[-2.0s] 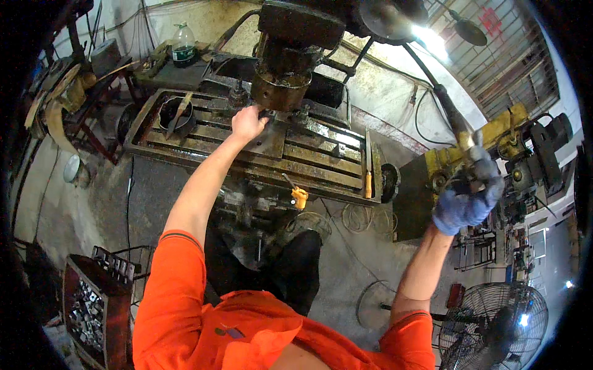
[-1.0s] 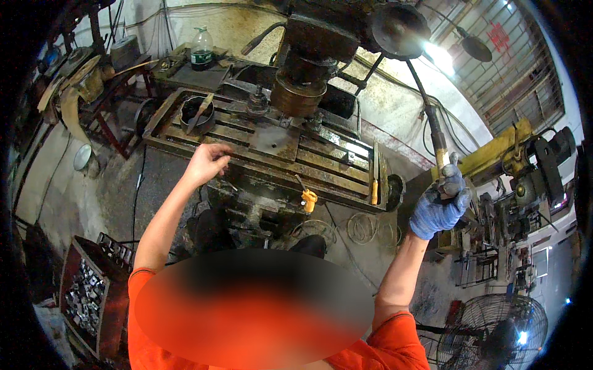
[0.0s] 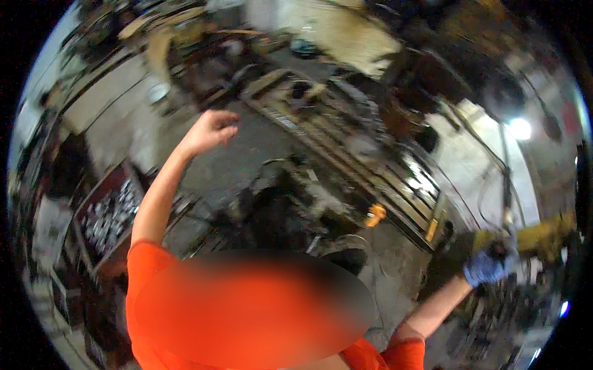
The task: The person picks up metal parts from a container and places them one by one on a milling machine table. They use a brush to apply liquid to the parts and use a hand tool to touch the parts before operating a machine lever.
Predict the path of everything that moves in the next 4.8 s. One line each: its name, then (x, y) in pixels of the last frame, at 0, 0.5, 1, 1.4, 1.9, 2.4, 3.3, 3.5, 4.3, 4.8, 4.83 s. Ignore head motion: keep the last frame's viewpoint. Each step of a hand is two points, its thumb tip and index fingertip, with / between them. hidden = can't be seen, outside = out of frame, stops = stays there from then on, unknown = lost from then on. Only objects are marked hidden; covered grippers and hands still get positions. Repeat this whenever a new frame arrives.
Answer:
machine feed lever: (507, 185) (529, 190) hidden hidden hidden (560, 155) stops
yellow air blow gun: (375, 215) (375, 215) (375, 215) (375, 215) (375, 215) (375, 213) (288, 281) (298, 289) (387, 165) (397, 215) (405, 213)
small metal block: hidden hidden hidden (127, 192) (126, 164) (244, 150) (273, 187) (267, 191) (288, 180) (362, 150) (366, 150)
left hand: (235, 130)/(239, 120) (126, 195)/(122, 186) (128, 202)/(124, 197) (126, 200)/(123, 195) (121, 161)/(126, 156) (241, 141)/(244, 137) (267, 177)/(267, 176) (261, 181)/(260, 182) (284, 175)/(284, 172) (355, 151)/(359, 144) (359, 149)/(363, 142)
right hand: (509, 250)/(508, 238) (528, 226)/(533, 226) unknown

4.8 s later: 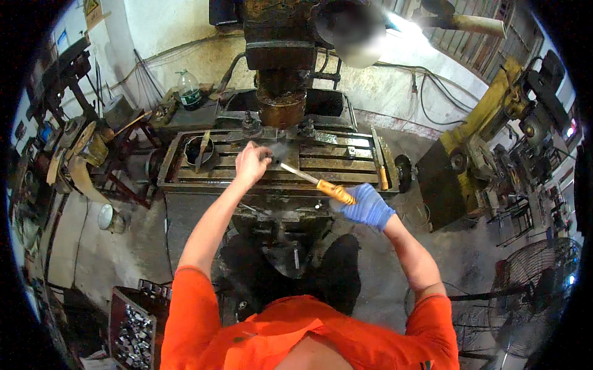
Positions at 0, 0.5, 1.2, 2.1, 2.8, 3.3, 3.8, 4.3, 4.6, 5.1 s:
machine feed lever: (445, 22) (445, 22) (445, 22) (421, 83) (418, 82) (419, 80) (420, 80) (417, 83) (416, 87) (412, 96)
yellow air blow gun: (332, 191) (322, 200) stops
wooden-handled brush: (202, 149) (202, 149) (202, 149) (202, 149) (202, 149) (202, 147) (263, 136) (271, 142) (277, 152) (275, 147)
small metal block: (273, 159) (277, 149) (281, 135) stops
left hand: (269, 162)/(268, 154) (276, 152)/(275, 146) (279, 142)/(274, 132) (283, 141)/(273, 139) (243, 145)/(241, 131) (203, 162)/(198, 153) (260, 140)/(259, 138) (265, 149)/(264, 145) (264, 158)/(264, 154) (263, 157)/(263, 153)
right hand: (332, 204)/(341, 202) (326, 206)/(330, 203) (466, 102)/(466, 87) (484, 136)/(462, 123) (479, 136)/(456, 130) (480, 135)/(458, 125) (483, 135)/(459, 128) (476, 145)/(451, 141) (470, 148)/(446, 140) (457, 155)/(434, 158)

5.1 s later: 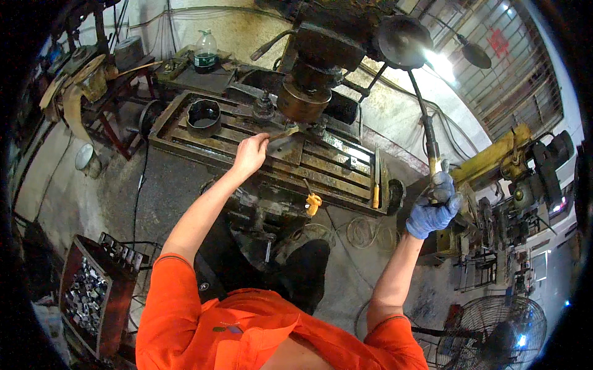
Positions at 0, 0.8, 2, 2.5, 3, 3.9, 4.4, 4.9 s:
machine feed lever: (429, 129) (447, 131) hidden (492, 81) stops
yellow air blow gun: (312, 203) (312, 203) (312, 203) (312, 203) (335, 201) (310, 170) (329, 184) (318, 200)
wooden-handled brush: (282, 135) (287, 133) (259, 121) (212, 110) (210, 115) stops
left hand: (266, 141)/(267, 137) (272, 138)/(271, 134) (243, 129)/(243, 125) (208, 126)/(204, 121) (183, 139)/(180, 132) (78, 228)/(75, 223) (90, 272)/(83, 266) (94, 274)/(90, 272)
right hand: (459, 196)/(438, 192) (469, 192)/(448, 183) unknown

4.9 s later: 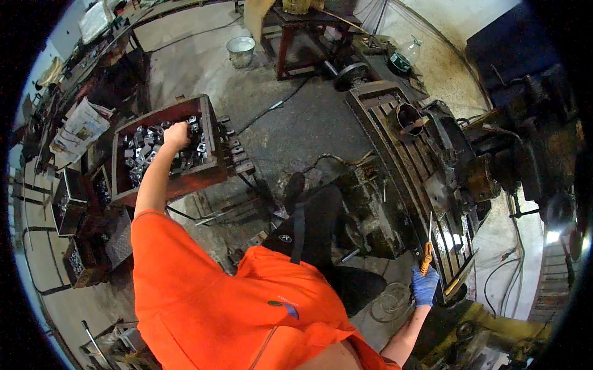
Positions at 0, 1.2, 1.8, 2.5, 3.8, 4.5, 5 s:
yellow air blow gun: (427, 255) (391, 246) (398, 245) (423, 249) (416, 252) stops
small metal block: (188, 132) (216, 105) (380, 183) (444, 193) (451, 185) stops
left hand: (186, 137)/(184, 132) (207, 99)/(209, 98) (380, 170)/(382, 175) (437, 195)/(442, 189) (446, 189)/(450, 179) (444, 185)/(444, 177) (443, 186)/(443, 176)
right hand: (416, 265)/(418, 268) (378, 260)/(387, 255) (386, 257)/(392, 266) (414, 250)/(418, 250) unknown

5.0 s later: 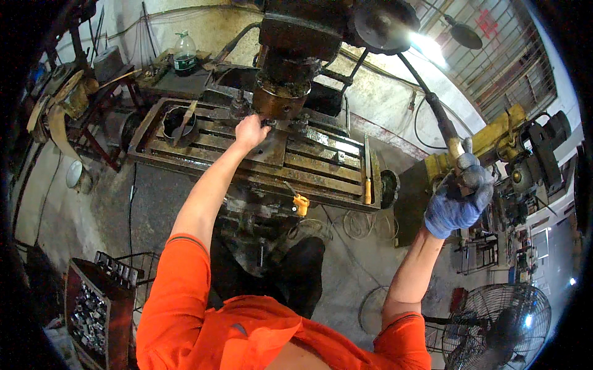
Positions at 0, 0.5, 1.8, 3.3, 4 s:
machine feed lever: (438, 109) (432, 113) (436, 113) (477, 79) (477, 79)
yellow air blow gun: (301, 203) (301, 203) (301, 203) (301, 203) (319, 187)
small metal block: hidden hidden (82, 291) (69, 219) (92, 213)
left hand: (268, 129)/(261, 121) (240, 153)/(241, 140) (82, 287)/(79, 287) (63, 225)/(64, 217) (83, 203)/(86, 206)
right hand: (491, 186)/(470, 181) (473, 190)/(452, 179) (448, 162)/(454, 164) (335, 209)/(335, 209) (314, 200)/(329, 187)

